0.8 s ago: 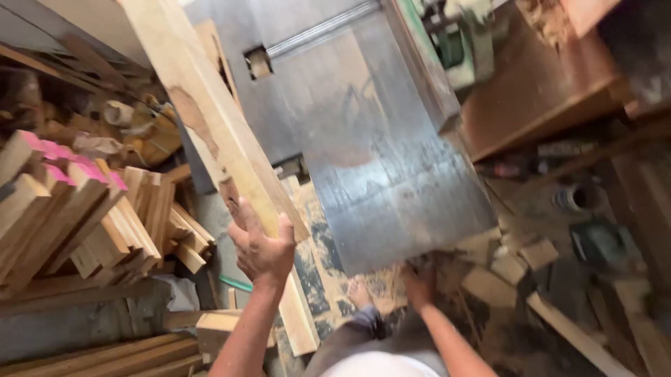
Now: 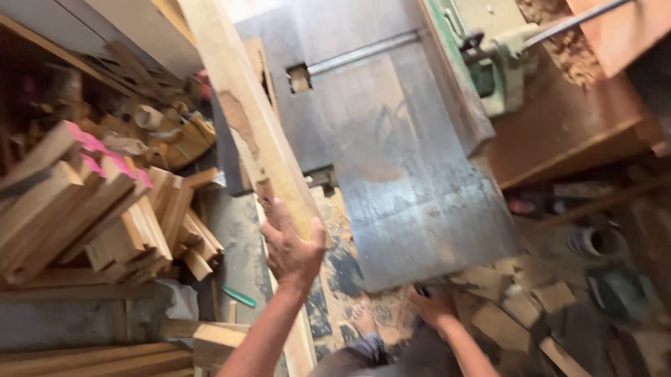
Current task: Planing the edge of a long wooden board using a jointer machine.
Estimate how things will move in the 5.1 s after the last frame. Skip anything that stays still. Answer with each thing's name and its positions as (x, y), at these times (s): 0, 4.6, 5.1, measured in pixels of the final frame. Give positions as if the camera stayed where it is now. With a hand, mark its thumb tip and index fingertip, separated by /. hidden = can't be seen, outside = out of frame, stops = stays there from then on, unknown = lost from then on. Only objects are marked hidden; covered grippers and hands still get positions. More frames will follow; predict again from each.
long wooden board with dark bark patches: (231, 71) (248, 50) (239, 64)
left hand: (315, 220)/(272, 198) (328, 221)/(286, 197) (335, 222)/(274, 209)

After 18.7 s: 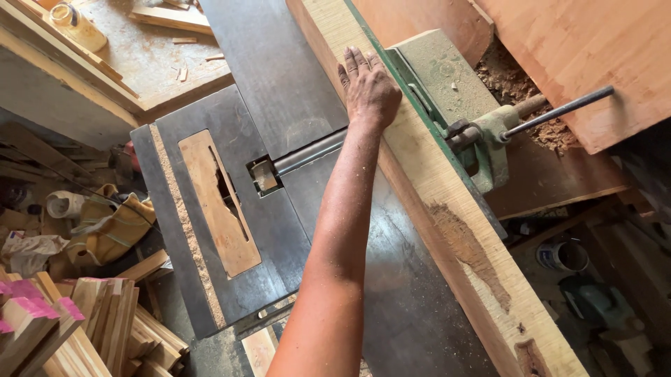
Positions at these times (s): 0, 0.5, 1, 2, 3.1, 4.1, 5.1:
long wooden board with dark bark patches: (404, 147) (399, 136) (395, 133) (387, 118) (380, 105) (349, 103) (322, 73)
left hand: (379, 73)/(365, 49) (378, 64)/(362, 42) (374, 61)/(359, 37) (362, 41)/(345, 19) (375, 38)/(360, 22) (161, 312)/(137, 304) (185, 318)/(161, 317)

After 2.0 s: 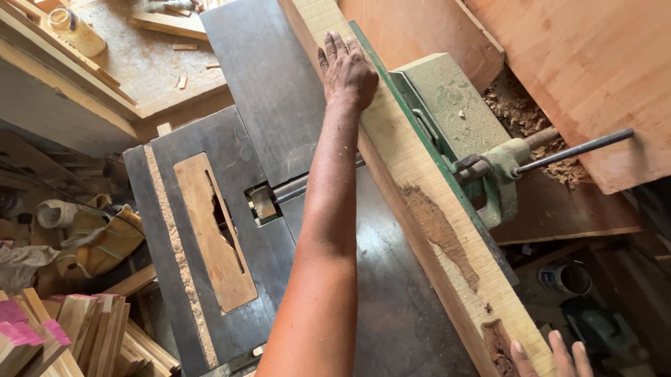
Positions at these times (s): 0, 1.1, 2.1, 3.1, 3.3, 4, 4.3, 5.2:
long wooden board with dark bark patches: (384, 134) (377, 121) (345, 123) (318, 91) (314, 86) (302, 65) (294, 58) (277, 28)
left hand: (360, 56)/(344, 33) (373, 54)/(359, 37) (148, 328)/(123, 319) (172, 335)/(147, 333) (172, 334)/(148, 332) (168, 334)/(148, 332) (169, 332)/(148, 330) (167, 329)/(147, 326)
right hand: (513, 362)/(523, 342) (504, 324)/(505, 312) (457, 344)/(474, 295) (436, 292)/(451, 243) (431, 284)/(446, 235) (415, 258)/(430, 208) (409, 248)/(423, 198) (389, 205)/(401, 158)

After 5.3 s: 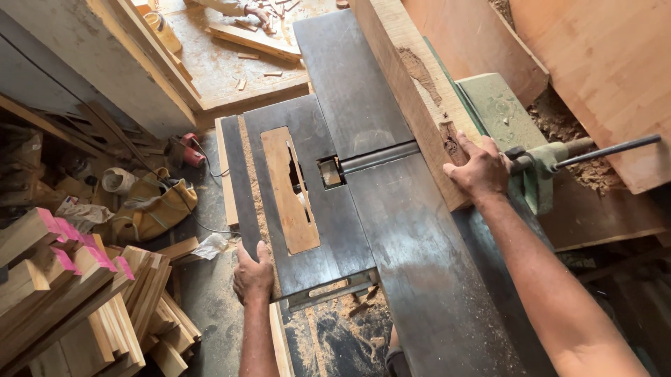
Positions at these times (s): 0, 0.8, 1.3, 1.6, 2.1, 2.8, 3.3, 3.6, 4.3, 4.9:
long wooden board with dark bark patches: (391, 30) (381, 12) (378, 6) (373, 1) outside outside outside outside (320, 75) (299, 200)
left hand: (261, 243)/(241, 242) (261, 242)/(243, 240) (262, 240)/(244, 241) (262, 239)/(243, 241) (263, 240)/(244, 242) (263, 240)/(248, 244) (260, 242)/(246, 248) (260, 244)/(241, 254) (264, 237)/(269, 246) outside/(269, 356)
right hand: (446, 167)/(459, 133) (433, 142)/(445, 110) (429, 134)/(442, 101) (425, 125)/(438, 93) (420, 117)/(432, 85) (414, 102)/(424, 73) (406, 92)/(418, 64) (394, 75)/(406, 47) unknown

